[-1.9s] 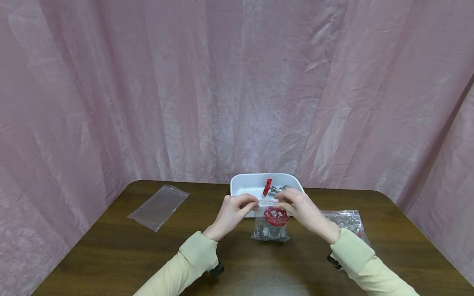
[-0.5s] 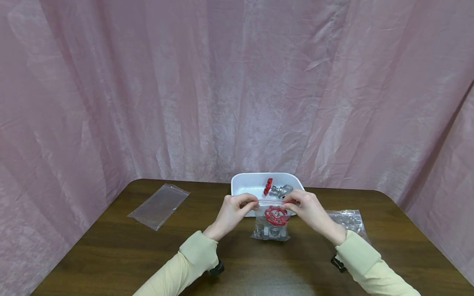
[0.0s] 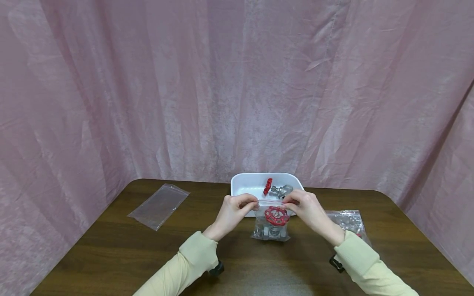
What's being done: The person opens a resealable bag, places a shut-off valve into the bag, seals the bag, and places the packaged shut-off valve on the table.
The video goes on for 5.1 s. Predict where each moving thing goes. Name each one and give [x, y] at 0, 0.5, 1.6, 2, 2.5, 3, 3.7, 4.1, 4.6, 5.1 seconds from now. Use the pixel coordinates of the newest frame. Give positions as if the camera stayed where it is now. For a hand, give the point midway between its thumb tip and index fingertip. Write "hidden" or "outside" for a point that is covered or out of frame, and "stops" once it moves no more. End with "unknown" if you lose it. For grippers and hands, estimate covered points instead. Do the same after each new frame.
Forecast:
left hand: [256, 203] [256, 203] [256, 203] [256, 203] [256, 203] [256, 203] [256, 204] [252, 201] [226, 185] [196, 184]

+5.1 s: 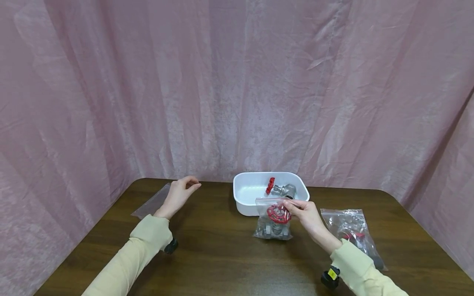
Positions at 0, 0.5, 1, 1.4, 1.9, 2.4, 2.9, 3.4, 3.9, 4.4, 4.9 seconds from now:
clear zip bag containing a red-handled valve: [273, 220] [276, 220] [288, 225] [298, 231] [304, 236] [304, 237] stops
clear resealable plastic bag: [157, 203] [157, 203] [157, 203] [166, 205] [166, 204] [167, 204] [169, 206] [169, 205] [170, 204] [178, 204] [184, 202]
left hand: [199, 183] [179, 188] [167, 193] [162, 198] [160, 198] [159, 200] [161, 201] [161, 199] [159, 194] [167, 192] [175, 187]
right hand: [281, 202] [283, 201] [291, 201] [298, 205] [303, 210] [301, 213] [299, 213] [299, 217] [300, 216] [305, 214] [312, 208]

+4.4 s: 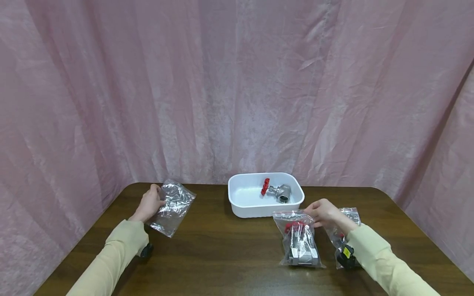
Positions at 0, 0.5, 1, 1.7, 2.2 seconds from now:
clear resealable plastic bag: [170, 208] [177, 205] [185, 199] [202, 193] [225, 201]
left hand: [161, 196] [169, 191] [175, 184] [194, 179] [215, 185]
right hand: [301, 214] [308, 207] [310, 202] [305, 193] [293, 192]

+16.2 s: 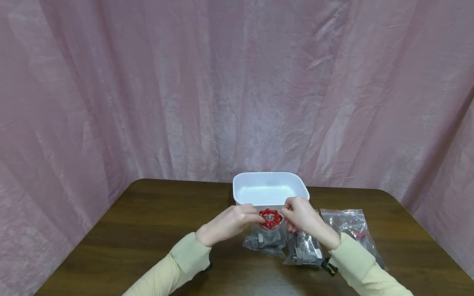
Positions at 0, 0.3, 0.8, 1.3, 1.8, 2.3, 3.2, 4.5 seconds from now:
left hand: [258, 222] [256, 220] [255, 210] [256, 212] [256, 213] [255, 211] [253, 212] [251, 210]
right hand: [282, 213] [282, 212] [286, 205] [283, 204] [281, 211] [283, 211] [284, 210] [258, 208]

